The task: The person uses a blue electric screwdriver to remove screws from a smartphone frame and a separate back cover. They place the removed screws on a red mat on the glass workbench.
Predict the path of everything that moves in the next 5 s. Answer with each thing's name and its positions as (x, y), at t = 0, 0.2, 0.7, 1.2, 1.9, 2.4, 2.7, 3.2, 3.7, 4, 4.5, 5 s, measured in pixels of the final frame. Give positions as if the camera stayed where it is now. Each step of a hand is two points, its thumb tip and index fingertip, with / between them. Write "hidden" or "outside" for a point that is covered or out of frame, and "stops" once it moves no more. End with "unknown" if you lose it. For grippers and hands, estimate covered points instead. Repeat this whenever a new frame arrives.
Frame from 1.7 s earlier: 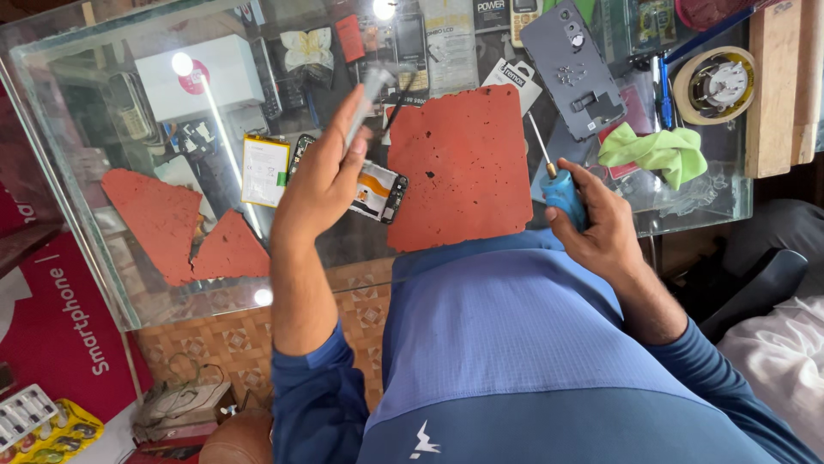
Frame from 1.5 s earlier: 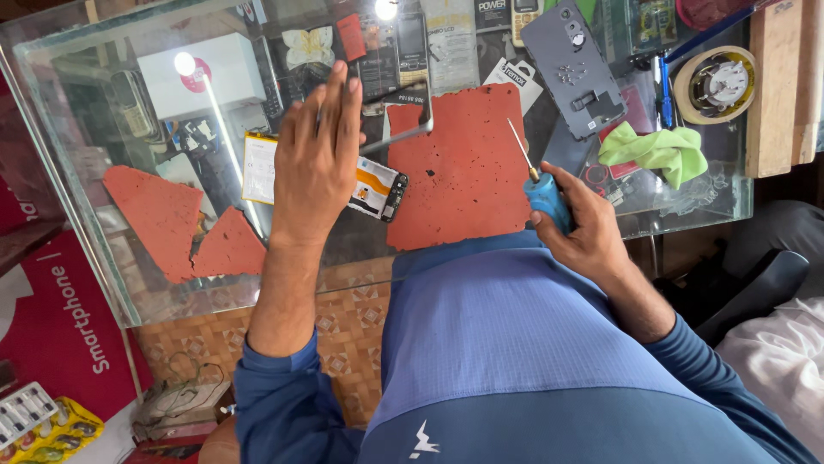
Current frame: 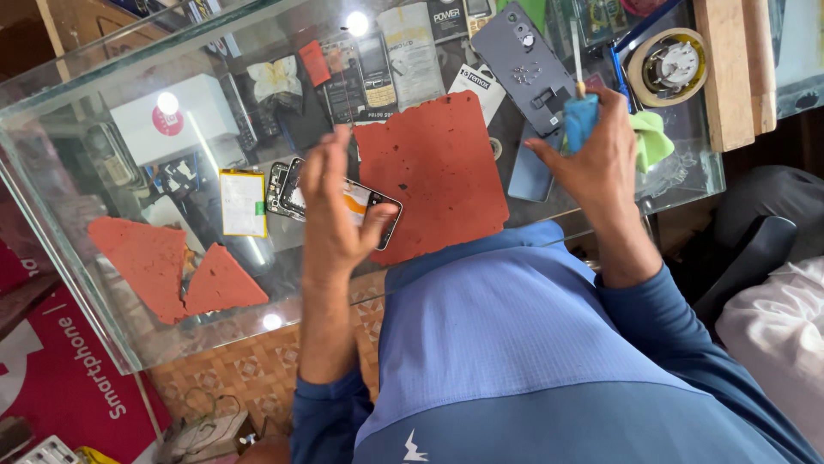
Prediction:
blue electric screwdriver: (579, 121) (573, 115) (562, 117) (537, 155) (534, 157) (527, 165) (524, 170) (500, 193) (476, 252) stops
black smartphone frame: (345, 204) (309, 217) stops
gray phone back cover: (525, 70) (524, 69) (500, 82) (466, 114) (378, 198) (375, 195) (370, 180) (379, 167) (304, 158) (301, 163) (286, 169) (279, 174)
light green cloth: (650, 139) (650, 139) (633, 139) (600, 145) (552, 154) stops
small black SIM tray: (542, 98) (542, 98) (524, 111) (494, 142) (426, 197) stops
bunch of tiny screws: (524, 73) (526, 74) (503, 85) (468, 116) (401, 166) (409, 157) (409, 157) hidden hidden hidden hidden hidden
left hand: (397, 208)/(334, 140) (444, 205)/(405, 144) (484, 156)/(476, 138) (469, 145)/(467, 143) (386, 209)/(379, 204) (386, 209)/(376, 205) (371, 202)/(361, 194) (419, 186)/(433, 149) (281, 203)/(380, 119) (281, 214)/(394, 121) (277, 228)/(372, 120) (275, 242)/(363, 125)
right hand: (532, 142)/(598, 89) (533, 134)/(588, 85) (522, 141)/(570, 89) (501, 175)/(543, 123) (502, 168)/(533, 133) (505, 173)/(524, 137) (499, 179)/(516, 142) (466, 208)/(475, 168) (477, 275)/(462, 211) (476, 275)/(467, 217) (477, 271)/(469, 223) (478, 273)/(470, 226)

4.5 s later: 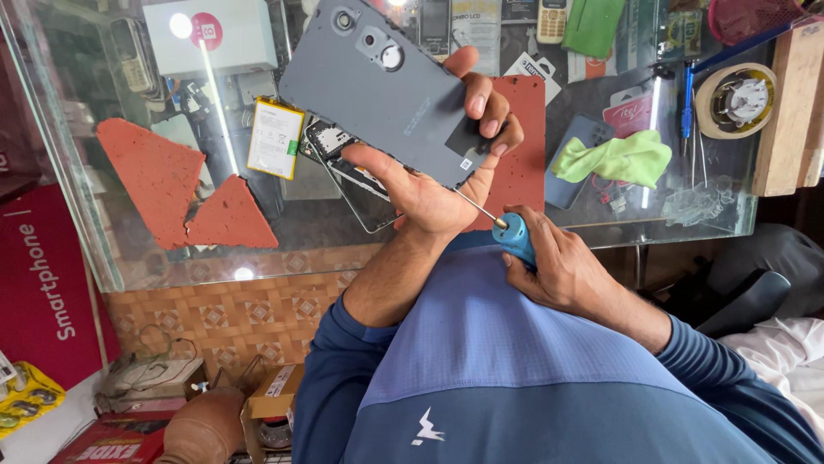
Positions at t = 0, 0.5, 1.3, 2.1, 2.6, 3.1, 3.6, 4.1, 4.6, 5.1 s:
blue electric screwdriver: (515, 237) (515, 240) (518, 240) (521, 233) (514, 236) (534, 228) (526, 222) (532, 220) stops
left hand: (335, 163)/(468, 69) (331, 177)/(462, 72) (332, 178)/(469, 74) (338, 166)/(455, 69) (348, 164)/(462, 66) (463, 153)/(441, 55) (460, 154)/(468, 102) (462, 158)/(467, 100) (465, 158)/(472, 104) (466, 159)/(475, 107)
right hand: (509, 259)/(515, 207) (509, 261)/(516, 211) (512, 259)/(521, 210) (513, 252)/(522, 210) (510, 258)/(516, 208) (521, 246)/(537, 192) (513, 238)/(530, 190) stops

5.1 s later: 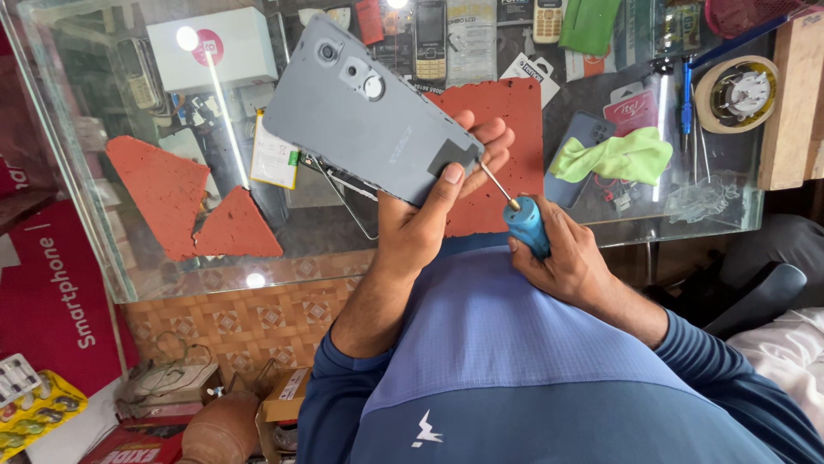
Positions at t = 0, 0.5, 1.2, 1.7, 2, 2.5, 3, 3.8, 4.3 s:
gray phone back cover: (369, 113) (372, 110) (411, 100) (412, 99) (405, 100) (392, 100) (401, 104) (407, 112) (398, 116)
left hand: (455, 165)/(461, 114) (457, 165)/(464, 126) (460, 160)/(460, 150) (457, 160)/(460, 150) (458, 157)/(459, 151) (457, 154)/(458, 149) (469, 162)/(470, 157) (482, 154)/(482, 147) (477, 154)/(475, 144)
right hand: (513, 241)/(526, 194) (514, 242)/(528, 192) (530, 233)/(542, 183) (528, 235)/(537, 188) (527, 234)/(537, 188) (525, 235)/(534, 191) (525, 231)/(538, 183) stops

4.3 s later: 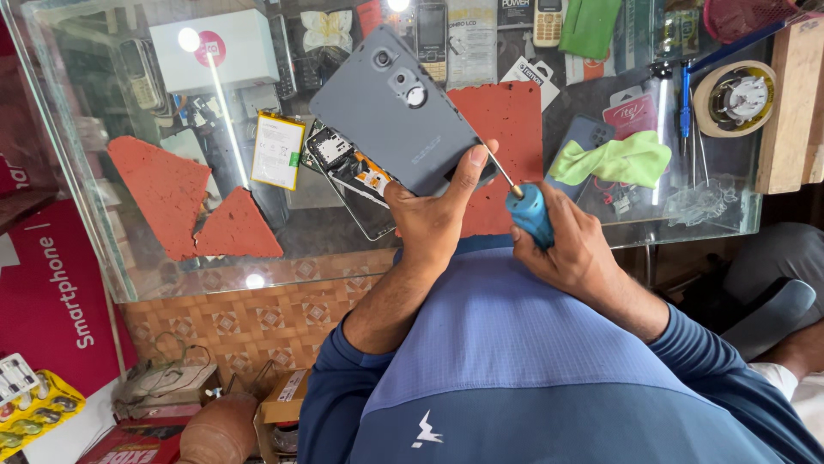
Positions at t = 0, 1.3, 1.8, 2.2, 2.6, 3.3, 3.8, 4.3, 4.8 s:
gray phone back cover: (399, 116) (423, 112) (445, 127) (447, 133) (450, 137) (452, 144) (447, 138) (453, 141) (458, 151)
left hand: (478, 154)/(476, 145) (450, 143)/(465, 112) (481, 136)/(480, 118) (487, 138)/(482, 122) (490, 140)/(487, 123) (495, 141)/(487, 131) (485, 137)/(484, 126) (482, 140)/(480, 112) (488, 145)/(479, 109)

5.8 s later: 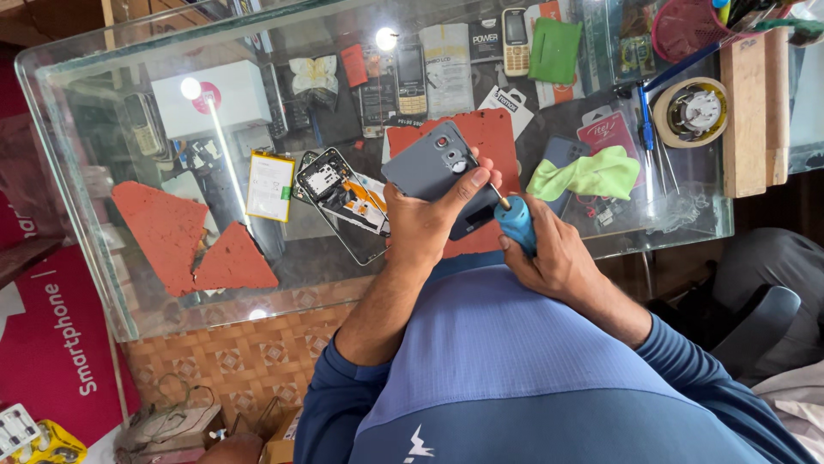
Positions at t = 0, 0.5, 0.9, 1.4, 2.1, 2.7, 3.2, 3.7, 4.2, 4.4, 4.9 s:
gray phone back cover: (440, 178) (441, 178) (444, 177) (443, 178) (452, 189) (443, 182) (443, 182) (443, 180) (437, 180) (434, 182) (455, 195)
left hand: (483, 171)/(473, 153) (483, 169)/(476, 156) (485, 169)/(478, 156) (483, 171)/(475, 160) (477, 165)/(469, 147) (444, 161)/(444, 126) (463, 168)/(461, 146) (462, 163)/(460, 142) (450, 160)/(443, 137) (445, 158)/(439, 136) (468, 169)/(471, 150)

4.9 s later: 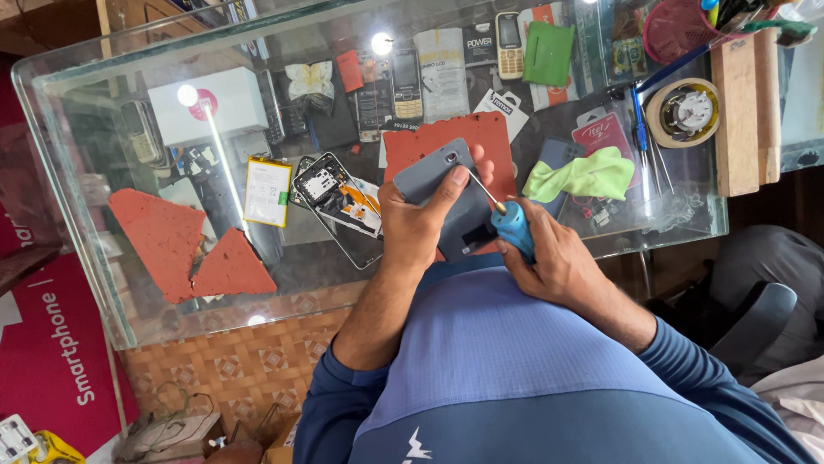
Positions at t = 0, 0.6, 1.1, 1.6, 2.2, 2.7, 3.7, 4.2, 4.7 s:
blue electric screwdriver: (512, 227) (513, 226) (505, 226) (500, 227) (499, 228) (497, 227) (494, 230) (496, 229) (504, 224)
left hand: (461, 171)/(465, 152) (460, 172)/(454, 139) (469, 177)/(471, 150) (469, 174)/(469, 143) (467, 176)/(468, 142) (463, 175)/(466, 142) (468, 173)/(471, 144) stops
right hand: (503, 245)/(516, 199) (503, 244)/(514, 198) (495, 243)/(510, 196) (493, 248)/(509, 197) (490, 247)/(504, 194) (488, 247)/(505, 190) (485, 251)/(504, 189) (487, 250)/(505, 188) (494, 243)/(513, 184)

